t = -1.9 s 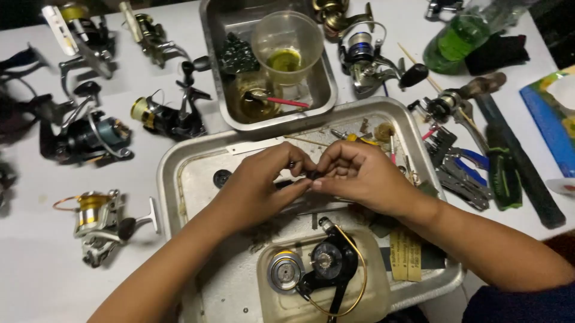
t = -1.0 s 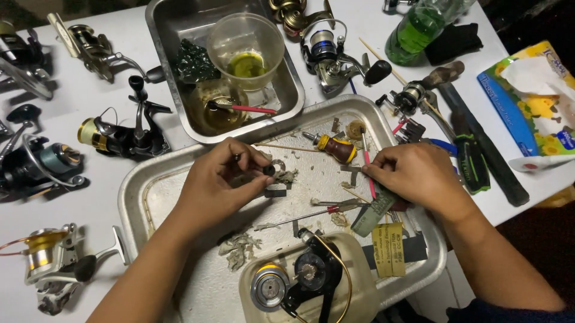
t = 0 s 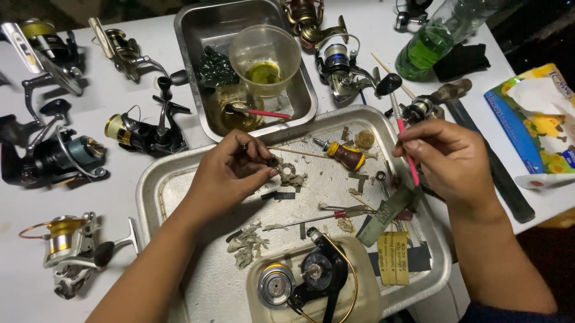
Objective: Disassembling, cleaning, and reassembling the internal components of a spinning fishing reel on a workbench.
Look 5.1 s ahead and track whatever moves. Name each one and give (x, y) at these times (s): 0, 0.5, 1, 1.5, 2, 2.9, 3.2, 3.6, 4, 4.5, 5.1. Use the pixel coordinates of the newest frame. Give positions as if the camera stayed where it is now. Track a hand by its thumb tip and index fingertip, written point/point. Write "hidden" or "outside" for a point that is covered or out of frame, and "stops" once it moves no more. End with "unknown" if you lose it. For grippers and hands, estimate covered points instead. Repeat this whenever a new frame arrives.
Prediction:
red-handled paintbrush: (405, 142) (424, 127) (396, 111) (392, 113) (394, 115) (426, 121) (353, 118) (348, 127) (345, 136) (339, 142) (416, 124)
small black cylindrical reel part: (272, 162) (271, 156) (269, 155) (270, 155) (270, 157) (271, 157) (277, 167) (277, 171) (281, 174) (282, 175) (277, 174)
left hand: (272, 172)/(254, 160) (267, 166)/(249, 159) (265, 164)/(249, 158) (265, 164)/(250, 159) (267, 167)/(249, 159) (271, 167)/(253, 157) (270, 174)/(256, 164) (271, 180)/(259, 162) (275, 183)/(265, 161) stops
right hand: (407, 144)/(403, 136) (407, 138)/(403, 135) (389, 122)/(389, 126) (383, 126)/(383, 127) (386, 124)/(386, 126) (458, 117)/(441, 110) (360, 129)/(349, 127) (351, 138)/(342, 134) (346, 147)/(339, 141) (337, 154)/(331, 147) (408, 129)/(405, 125)

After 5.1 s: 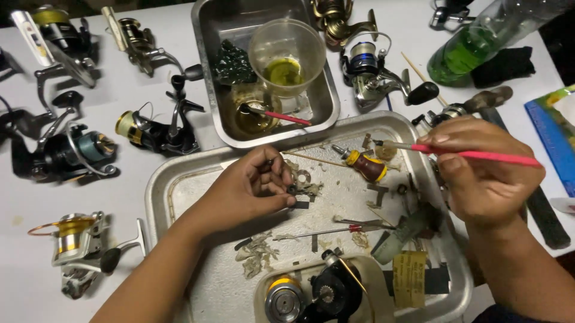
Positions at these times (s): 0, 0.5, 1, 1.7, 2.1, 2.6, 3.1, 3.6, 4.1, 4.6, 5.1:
red-handled paintbrush: (458, 153) (409, 187) (401, 191) hidden hidden hidden hidden (396, 172) stops
small black cylindrical reel part: (292, 190) (291, 186) (292, 186) (296, 170) (299, 158) (299, 155) (294, 161) (293, 165) (292, 167) (293, 164) (286, 163)
left hand: (291, 200)/(277, 178) (286, 197)/(273, 175) (287, 197)/(273, 175) (286, 192)/(274, 172) (272, 157)/(287, 152) (277, 164)/(277, 147) (281, 167)/(283, 154) (285, 174)/(284, 162) (286, 173)/(287, 164) (278, 170)/(278, 150) (283, 172)/(288, 154)
right hand: (444, 154)/(441, 148) (405, 194)/(405, 185) (403, 199)/(400, 188) (288, 194)/(288, 186) (294, 169)/(289, 153) (299, 165)/(295, 141) (295, 168)/(291, 152) (296, 170)/(296, 158) (297, 174)/(293, 155) (296, 172)/(291, 158) (295, 173)/(288, 170)

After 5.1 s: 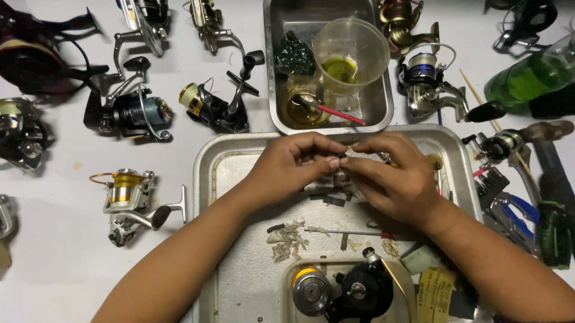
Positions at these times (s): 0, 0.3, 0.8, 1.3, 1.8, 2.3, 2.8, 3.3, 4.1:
small black cylindrical reel part: (341, 156) (333, 152) (336, 150) (300, 118) (278, 91) (280, 177) (286, 184) (315, 174) (311, 189)
round black reel cap: hidden hidden hidden hidden (250, 195) (250, 195) (250, 195) (250, 195) (292, 208)
crumpled dirty tissue scrap: (344, 183) (344, 183) (344, 183) (331, 176) (346, 201) (351, 234) stops
left hand: (337, 164)/(343, 147) (334, 161)/(334, 142) (333, 159)/(330, 145) (295, 121)/(302, 107) (269, 95)/(289, 82) (277, 183)/(282, 173) (283, 194)/(281, 180) (267, 187)/(261, 162) (293, 221)/(295, 181)
right hand: (348, 167)/(343, 162) (343, 165)/(339, 154) (349, 168)/(340, 151) (340, 195)/(336, 181) (367, 212)/(361, 201) (361, 204)/(353, 191) (289, 192)/(286, 177) (322, 182)/(312, 166) (319, 194)/(310, 182)

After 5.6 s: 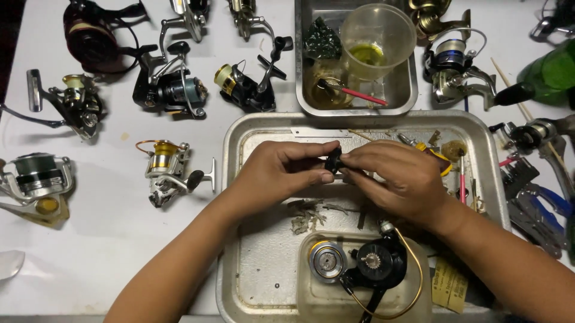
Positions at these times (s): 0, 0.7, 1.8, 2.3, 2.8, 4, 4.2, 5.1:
small black cylindrical reel part: (341, 162) (342, 156) (346, 156) (356, 150) (359, 149) (356, 151) (354, 152) hidden
round black reel cap: (332, 161) (336, 156) (336, 154) (334, 148) (334, 148) (336, 150) (337, 153) (336, 161)
left hand: (331, 178)/(334, 146) (334, 171)/(334, 144) (334, 169)/(335, 140) (326, 163)/(329, 134) (329, 163)/(337, 134) (328, 162)/(337, 136) (329, 168)/(336, 139) (338, 180)/(338, 148)
right hand: (347, 170)/(345, 165) (346, 163)/(344, 160) (350, 164)/(350, 151) (359, 158)/(355, 143) (363, 157)/(357, 141) (357, 161)/(357, 143) (356, 161)/(358, 145) (347, 163)/(346, 159)

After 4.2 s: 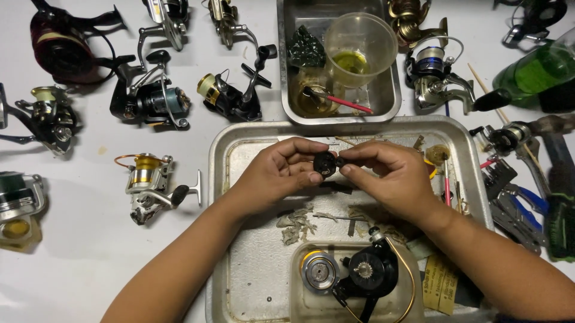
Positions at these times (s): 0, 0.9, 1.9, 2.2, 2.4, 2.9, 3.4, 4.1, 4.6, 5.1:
round black reel cap: (324, 163) (325, 172) (317, 160) (288, 167) (280, 166) hidden hidden hidden hidden hidden
tiny metal washer: hidden hidden hidden hidden hidden hidden hidden (358, 119) (358, 133) (356, 137)
left hand: (317, 178)/(323, 148) (326, 190)/(325, 158) (317, 173)/(320, 148) (285, 174)/(290, 157) (278, 172)/(282, 159) (294, 170)/(299, 149) (336, 125)/(347, 114) (346, 129)/(353, 119) (355, 135)/(358, 128) (352, 135)/(352, 132)
right hand: (343, 170)/(344, 154) (334, 173)/(333, 170) (330, 174)/(329, 166) (345, 160)/(342, 155) (348, 160)/(346, 157) (364, 149)/(361, 144) (335, 166)/(336, 161) (371, 122)/(365, 119) (364, 134)/(358, 134) (359, 137)/(357, 131)

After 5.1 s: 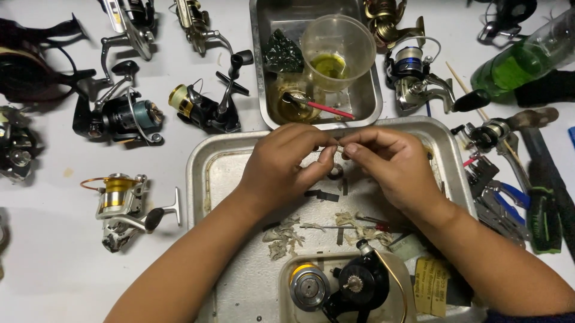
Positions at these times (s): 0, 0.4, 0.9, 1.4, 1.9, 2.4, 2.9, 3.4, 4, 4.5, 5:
pink-handled screwdriver: (379, 222) (379, 222) (379, 222) (379, 222) (379, 222) (383, 217) (434, 235) (444, 219) (508, 241) outside (559, 135)
left hand: (335, 147)/(335, 143) (343, 152)/(344, 148) (346, 154)/(346, 150) (320, 135)/(323, 132) (316, 130)/(319, 130) (315, 129)/(317, 129) (315, 130)/(317, 129) (315, 132)/(317, 130) (317, 134)/(320, 132) (320, 130)/(326, 131) (349, 117)/(357, 114)
right hand: (343, 146)/(341, 140) (347, 146)/(346, 143) (348, 149)/(355, 147) (391, 208)/(390, 203) (392, 228)/(399, 239) (390, 228)/(389, 221) (423, 222)/(421, 212) (438, 221)/(432, 174) (514, 230)/(547, 205) (520, 181)/(560, 118) (438, 113)/(448, 106)

